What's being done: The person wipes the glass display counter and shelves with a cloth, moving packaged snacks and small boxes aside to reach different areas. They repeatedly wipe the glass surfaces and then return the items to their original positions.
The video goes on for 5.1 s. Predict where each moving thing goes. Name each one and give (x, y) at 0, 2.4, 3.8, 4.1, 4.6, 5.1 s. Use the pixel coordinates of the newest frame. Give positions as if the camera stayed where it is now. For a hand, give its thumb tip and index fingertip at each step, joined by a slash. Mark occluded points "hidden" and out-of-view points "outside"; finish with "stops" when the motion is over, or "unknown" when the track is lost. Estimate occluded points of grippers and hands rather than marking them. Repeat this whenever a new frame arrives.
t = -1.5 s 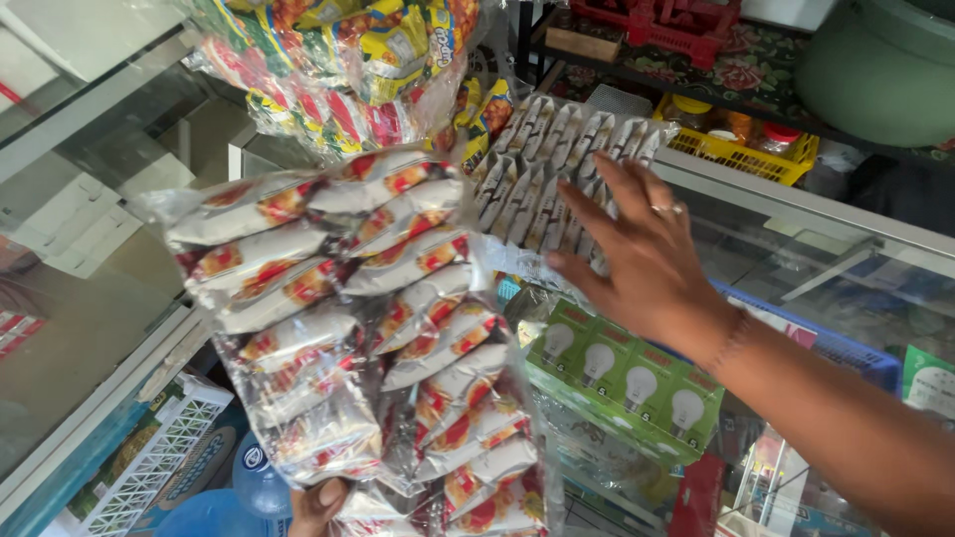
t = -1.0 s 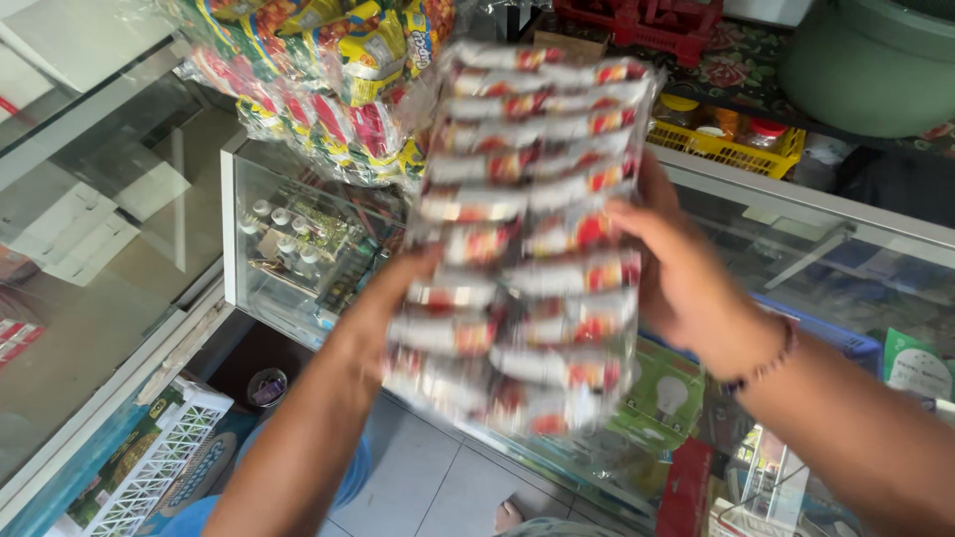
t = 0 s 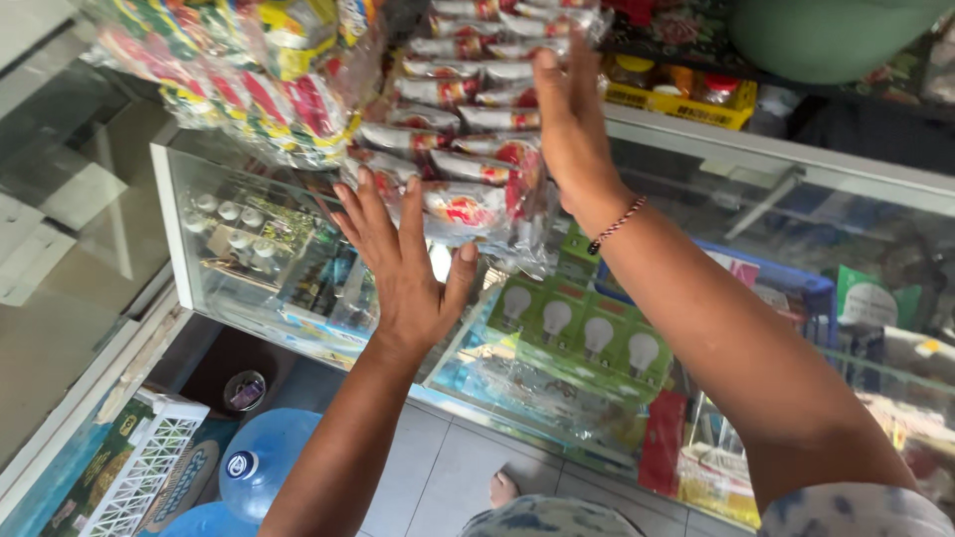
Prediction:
clear bag of red-and-white snack packets: (470, 127) (472, 77) (472, 77) (472, 77) hidden hidden
left hand: (469, 243)/(405, 180) outside outside outside outside outside
right hand: (546, 68)/(579, 28) outside outside outside outside outside

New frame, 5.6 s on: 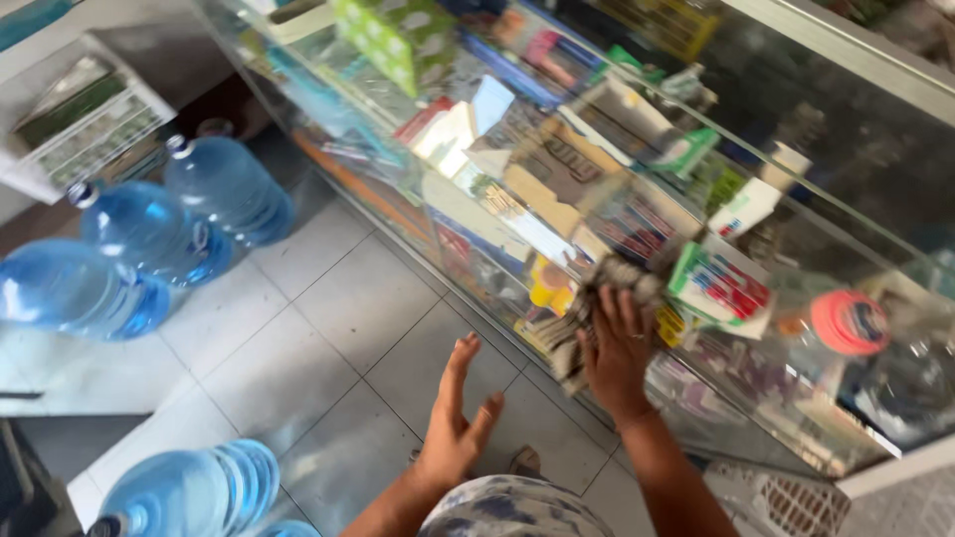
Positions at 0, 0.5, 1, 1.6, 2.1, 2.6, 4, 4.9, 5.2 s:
beige checked cloth: (600, 316) (573, 345) (574, 310) (587, 294) (571, 322) (565, 310) (367, 379) (242, 406) (215, 458)
left hand: (499, 396)/(474, 343) (534, 348)/(514, 317) (530, 344)/(499, 306) (562, 324)/(556, 296) (455, 301)/(475, 304) (471, 324)/(491, 307) (346, 414)/(372, 373) (200, 408)/(210, 396) (204, 432)/(194, 413)
right hand: (583, 326)/(598, 293) (598, 292)/(554, 293) (598, 314)/(586, 299) (616, 305)/(605, 288) (665, 271)/(655, 258) (583, 319)/(561, 314) (356, 349)/(352, 336) (242, 337)/(241, 320) (218, 423)/(196, 389)

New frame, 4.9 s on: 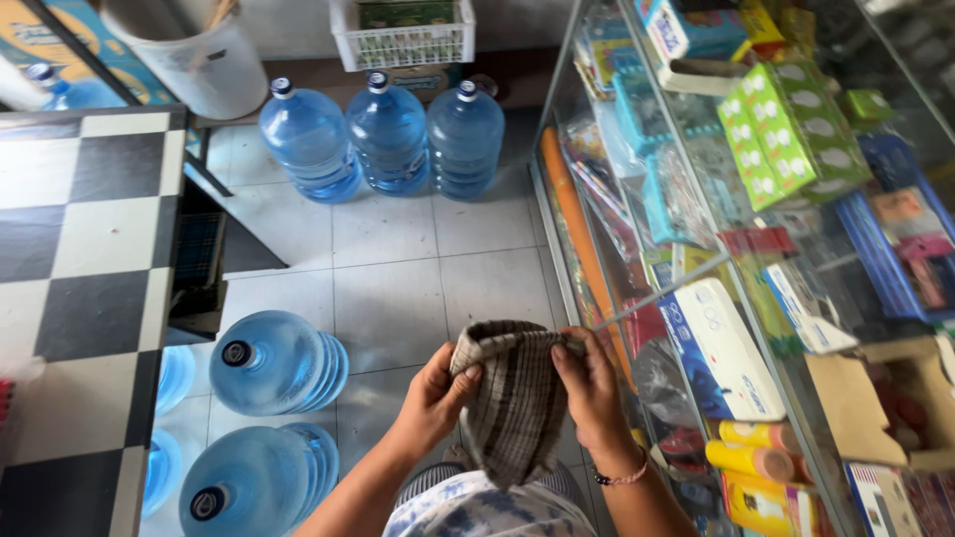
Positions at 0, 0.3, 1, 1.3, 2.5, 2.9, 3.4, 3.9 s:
beige checked cloth: (510, 395) (480, 427) (591, 205) (507, 253) (367, 209) (395, 203) (364, 182) (377, 202)
left hand: (481, 369)/(486, 361) (487, 400)/(483, 374) (494, 270)/(496, 261) (474, 250)/(518, 244) (310, 192)/(362, 189) (367, 221)/(391, 217) (321, 188)/(350, 187) (325, 197)/(335, 193)
right hand: (557, 348)/(555, 327) (498, 400)/(502, 362) (595, 190)/(597, 179) (522, 286)/(511, 265) (384, 179)/(382, 174) (401, 148)/(399, 152) (434, 134)/(389, 156) (409, 155)/(413, 129)

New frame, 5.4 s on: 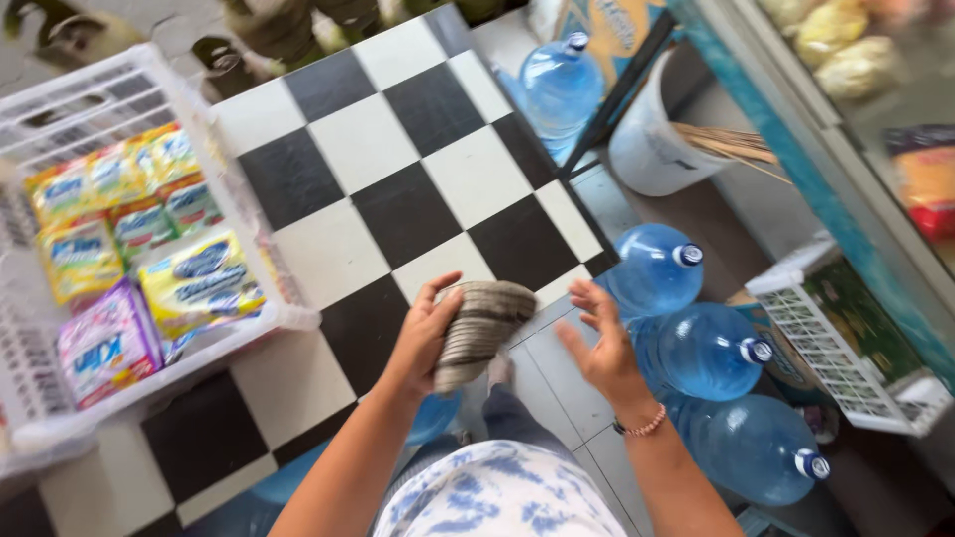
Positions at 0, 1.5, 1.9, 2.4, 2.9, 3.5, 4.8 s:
beige checked cloth: (480, 328) (580, 384) (636, 369) (632, 403) (625, 437) (484, 474) outside
left hand: (455, 296)/(461, 279) (558, 396)/(567, 342) (569, 355)/(588, 345) (616, 404)/(598, 346) (594, 421)/(592, 407) (452, 479)/(440, 469) outside
right hand: (552, 335)/(567, 289) (610, 397)/(586, 382) (709, 401)/(692, 385) (653, 408)/(644, 380) (644, 419)/(620, 390) (517, 444)/(487, 420) outside

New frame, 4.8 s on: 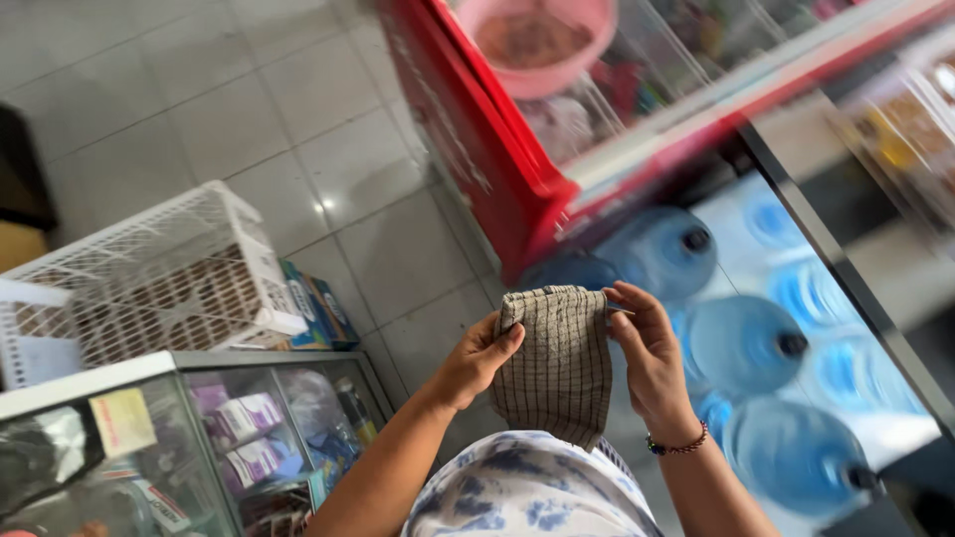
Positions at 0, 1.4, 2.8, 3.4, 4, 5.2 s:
beige checked cloth: (554, 362) outside outside outside outside outside
left hand: (522, 327)/(540, 320) outside outside outside outside outside
right hand: (616, 318)/(616, 287) outside outside outside outside outside

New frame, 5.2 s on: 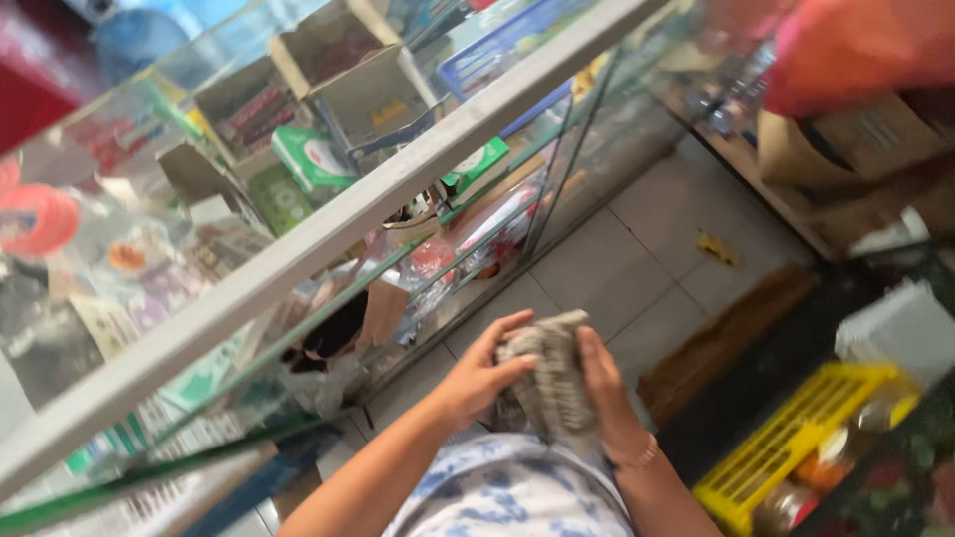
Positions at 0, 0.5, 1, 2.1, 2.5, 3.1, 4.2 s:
beige checked cloth: (546, 376) (436, 318) (465, 271) (495, 288) (530, 297) (480, 330) (384, 344)
green-and-white thumb tacks box: (475, 167) (475, 167) (498, 193) (605, 17) (532, 0) stops
small worn cardboard box of sachets: (418, 206) (418, 206) (418, 206) (460, 244) (465, 221) (387, 80) (406, 96)
left hand: (529, 358)/(525, 313) (428, 291)/(421, 281) (461, 228)/(407, 227) (486, 266)/(426, 245) (508, 280)/(412, 217) (466, 294)/(405, 246) (359, 296)/(348, 303)
right hand: (576, 342)/(564, 327) (514, 181)/(520, 149) (508, 171)/(518, 163) (659, 7)/outside (557, 77)/outside (403, 121)/outside (421, 220)/(419, 215)

